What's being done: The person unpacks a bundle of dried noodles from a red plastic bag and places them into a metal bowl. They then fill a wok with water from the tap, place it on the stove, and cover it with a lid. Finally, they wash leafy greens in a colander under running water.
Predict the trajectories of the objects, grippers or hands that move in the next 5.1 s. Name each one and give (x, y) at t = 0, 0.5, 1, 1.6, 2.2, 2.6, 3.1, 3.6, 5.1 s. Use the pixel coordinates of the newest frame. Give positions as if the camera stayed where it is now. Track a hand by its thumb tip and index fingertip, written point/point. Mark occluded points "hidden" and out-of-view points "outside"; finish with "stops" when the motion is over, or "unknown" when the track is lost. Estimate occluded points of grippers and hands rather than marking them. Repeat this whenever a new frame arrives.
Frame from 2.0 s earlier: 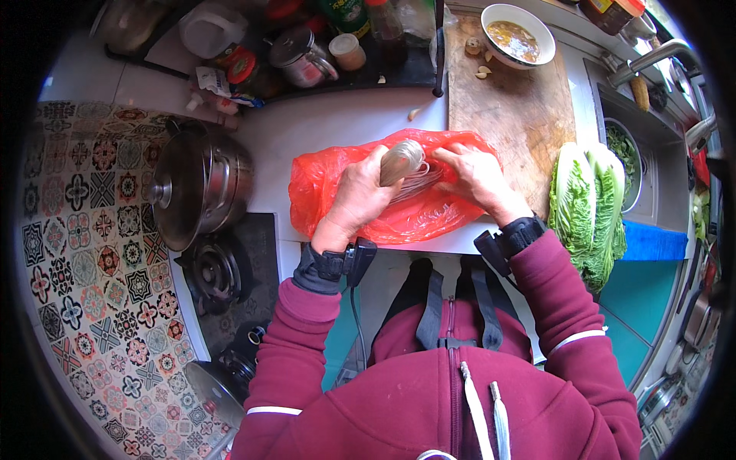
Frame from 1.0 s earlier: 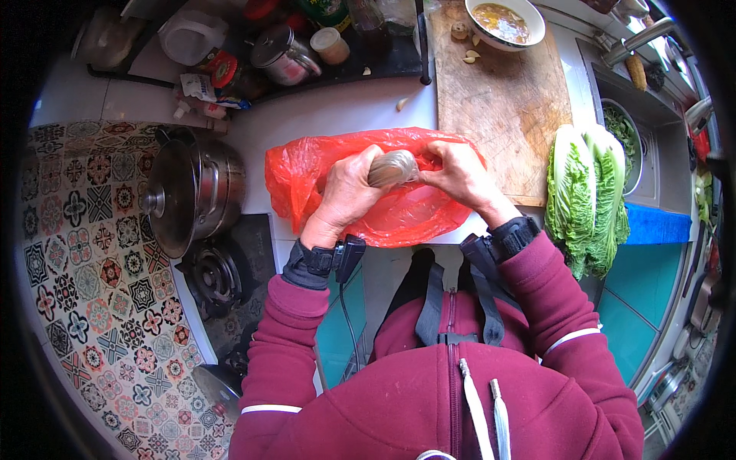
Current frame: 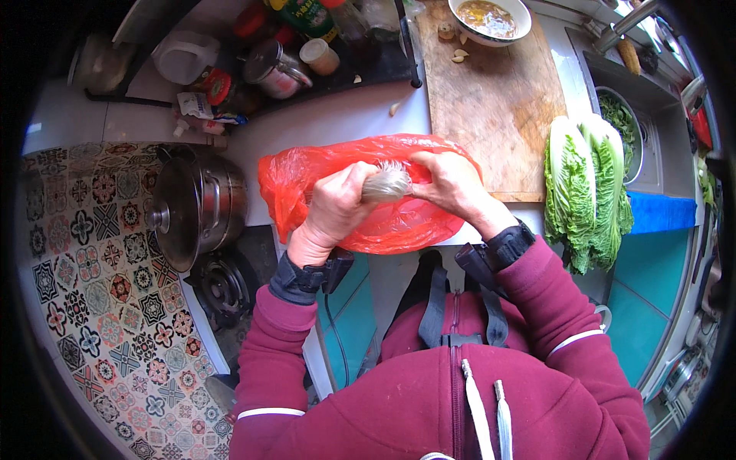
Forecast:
bundle of dried noodles: (384, 185) (353, 183) (347, 176) (339, 181) (334, 180) (326, 173) (361, 206) (322, 182) (302, 170)
red plastic bag: (370, 205) (373, 210) (376, 211) (375, 217) (370, 218) (367, 216) (364, 216) (379, 223) (373, 206)
left hand: (386, 191)/(376, 173) (359, 189)/(353, 178) (379, 186)/(363, 164) (361, 195)/(354, 178) (346, 185)/(340, 174) (343, 176)/(334, 168) (369, 207)/(360, 190) (358, 194)/(344, 175) (336, 175)/(322, 146)
right hand: (402, 191)/(406, 159) (390, 197)/(405, 172) (387, 192)/(400, 167) (387, 206)/(400, 178) (391, 202)/(400, 175) (390, 198)/(396, 169) (392, 197)/(398, 172) (388, 199)/(396, 162) (410, 177)/(421, 154)

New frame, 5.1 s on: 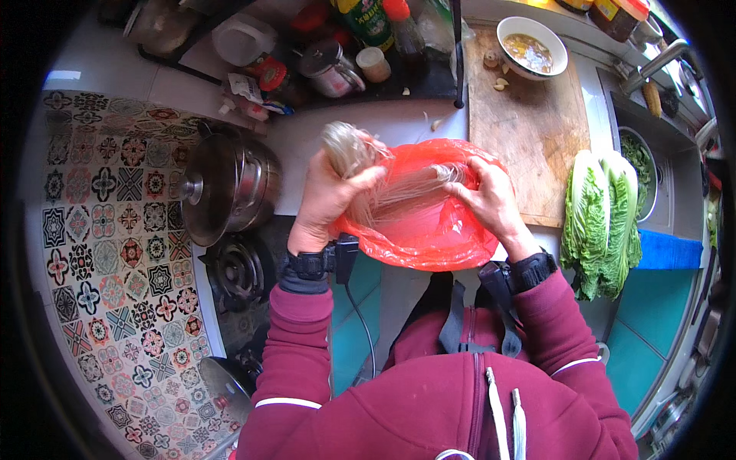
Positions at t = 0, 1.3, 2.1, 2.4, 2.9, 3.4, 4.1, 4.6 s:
bundle of dried noodles: (352, 164) (378, 174) (252, 185) (244, 160) (263, 121) (237, 34) (568, 174) (544, 178)
red plastic bag: (414, 207) (387, 207) (397, 193) (392, 182) (382, 172) stops
left hand: (383, 174)/(374, 146) (391, 184)/(386, 172) (226, 203)/(223, 186) (241, 143)/(233, 137) (298, 114)/(285, 106) (302, 52)/(289, 18) (559, 178)/(557, 163) (543, 224)/(540, 215)
right hand: (447, 188)/(459, 169) (401, 197)/(395, 181) (390, 186)/(384, 174) (392, 181)/(378, 169) (299, 186)/(286, 120) (278, 108)/(280, 76) (548, 172)/(544, 170) (526, 184)/(514, 183)

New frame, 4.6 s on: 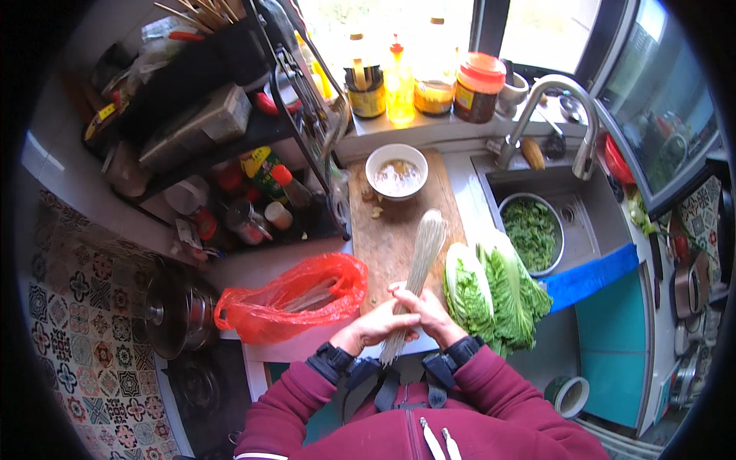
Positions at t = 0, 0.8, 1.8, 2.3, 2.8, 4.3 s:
bundle of dried noodles: (415, 282) (394, 291) (400, 292) (396, 304) (382, 292) (378, 302)
cleaver with a dark wooden handle: (657, 255) (657, 255) (657, 255) (657, 255) (657, 255) (657, 298)
left hand: (419, 318)/(422, 310) (404, 321)/(402, 321) (409, 319)/(402, 322) (405, 331)/(399, 333) (389, 327)/(383, 324) (411, 344)/(401, 347)
right hand: (398, 292)/(393, 293) (438, 300)/(434, 294) (276, 59)/(266, 47) (275, 62)/(265, 48) (417, 73)/(411, 68) (652, 314)/(650, 316)

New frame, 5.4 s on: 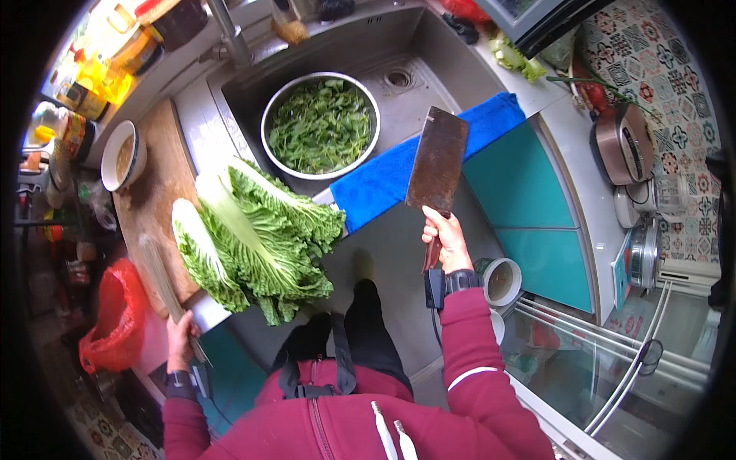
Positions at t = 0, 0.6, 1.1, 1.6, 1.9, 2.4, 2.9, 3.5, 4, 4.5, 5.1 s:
bundle of dried noodles: (168, 294) (168, 296) (159, 299) (165, 295) (178, 293) (206, 281) (221, 291) (237, 300) (239, 292) stops
cleaver with a dark wooden handle: (437, 170) (469, 145) (458, 193) (499, 185) (424, 111) (107, 219) (136, 228) (146, 230) (126, 185) (140, 230) (143, 241)
blue towel: (403, 172) (426, 158) (416, 164) (401, 166) stops
left hand: (189, 312)/(186, 316) (188, 312)/(185, 317) (181, 314)/(178, 320) (188, 308)/(185, 316) (201, 300)/(200, 307) (229, 297)/(228, 298) (241, 310)/(241, 308) (255, 319)/(255, 317) (261, 312)/(263, 310) (259, 309)/(260, 308) (262, 310)/(262, 303)
right hand: (426, 210)/(432, 213) (471, 213)/(476, 188) (466, 257)/(469, 231) (487, 265)/(484, 270) (420, 230)/(427, 197) (144, 266)/(142, 246) (165, 268)/(165, 252) (166, 278)/(168, 255) (148, 272)/(150, 258) (166, 271)/(167, 248) (180, 273)/(178, 255)

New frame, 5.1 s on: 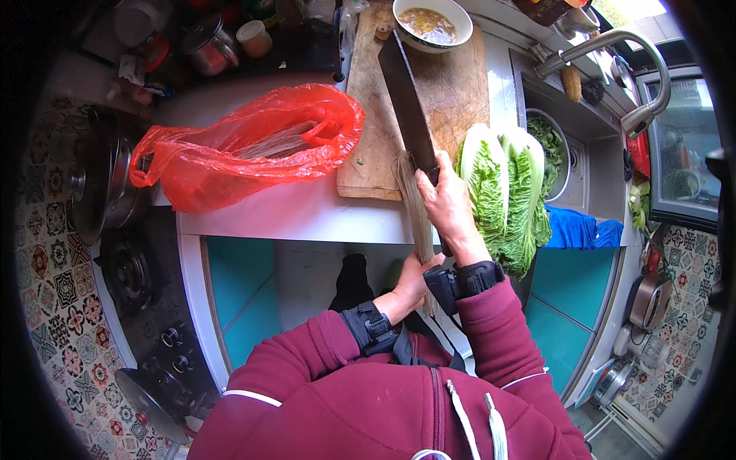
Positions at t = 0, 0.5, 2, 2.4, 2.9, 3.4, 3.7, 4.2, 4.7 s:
bundle of dried noodles: (417, 228) (419, 224) (395, 220) (381, 194) (390, 179) (374, 183) (370, 196) (372, 212) (311, 263)
cleaver with a dark wooden handle: (408, 109) (414, 110) (579, 152) (597, 250) (608, 291) (624, 254) (623, 240) (623, 236) (632, 257)
left hand: (440, 256)/(435, 249) (442, 254)/(438, 248) (417, 252)/(407, 258) (400, 228)/(390, 232) (408, 209)/(397, 204) (395, 207)/(388, 203) (395, 218)/(388, 220) (401, 234)/(392, 238) (347, 288)/(339, 297)
right hand: (421, 173)/(431, 156) (420, 169)/(430, 156) (535, 240)/(546, 226) (552, 306)/(557, 304) (581, 323)/(591, 318) (608, 268)/(616, 263) (606, 247)/(611, 241) (614, 238)/(617, 238) (606, 262)/(606, 253)

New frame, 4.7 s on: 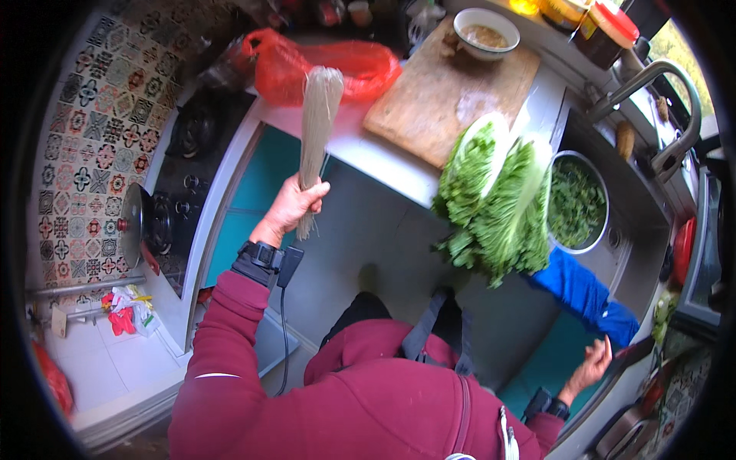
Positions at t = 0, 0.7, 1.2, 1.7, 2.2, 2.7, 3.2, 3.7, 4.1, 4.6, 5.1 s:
bundle of dried noodles: (314, 147) (273, 240) (277, 231) (279, 220) (272, 224) (269, 243) (262, 176) (341, 212) (295, 221) (277, 266) (253, 246)
teal cabinet door: (287, 161) (287, 161) (287, 161) (287, 161) (287, 161) (320, 151) (304, 183) (295, 164) (265, 180) stops
empty metal bowl: hidden hidden hidden hidden hidden hidden hidden (339, 158) (327, 149) (329, 149) (265, 195)
left hand: (328, 184)/(319, 189) (278, 273)/(273, 274) (286, 261)/(284, 263) (294, 246)/(299, 246) (287, 251)/(285, 255) (272, 273)/(268, 275) (273, 220)/(265, 220) (316, 217)/(320, 209) (266, 237)/(267, 225) (260, 284)/(259, 280) (238, 275)/(233, 268)
right hand: (602, 346)/(606, 338) (384, 137)/(389, 142) (394, 135)/(399, 138) (298, 241)/(301, 242) (350, 173)/(350, 171) (387, 152)/(392, 151) (311, 213)/(315, 210) (311, 233)/(312, 229) (363, 157)/(370, 155) (364, 133)/(369, 124) (330, 225)/(333, 224)

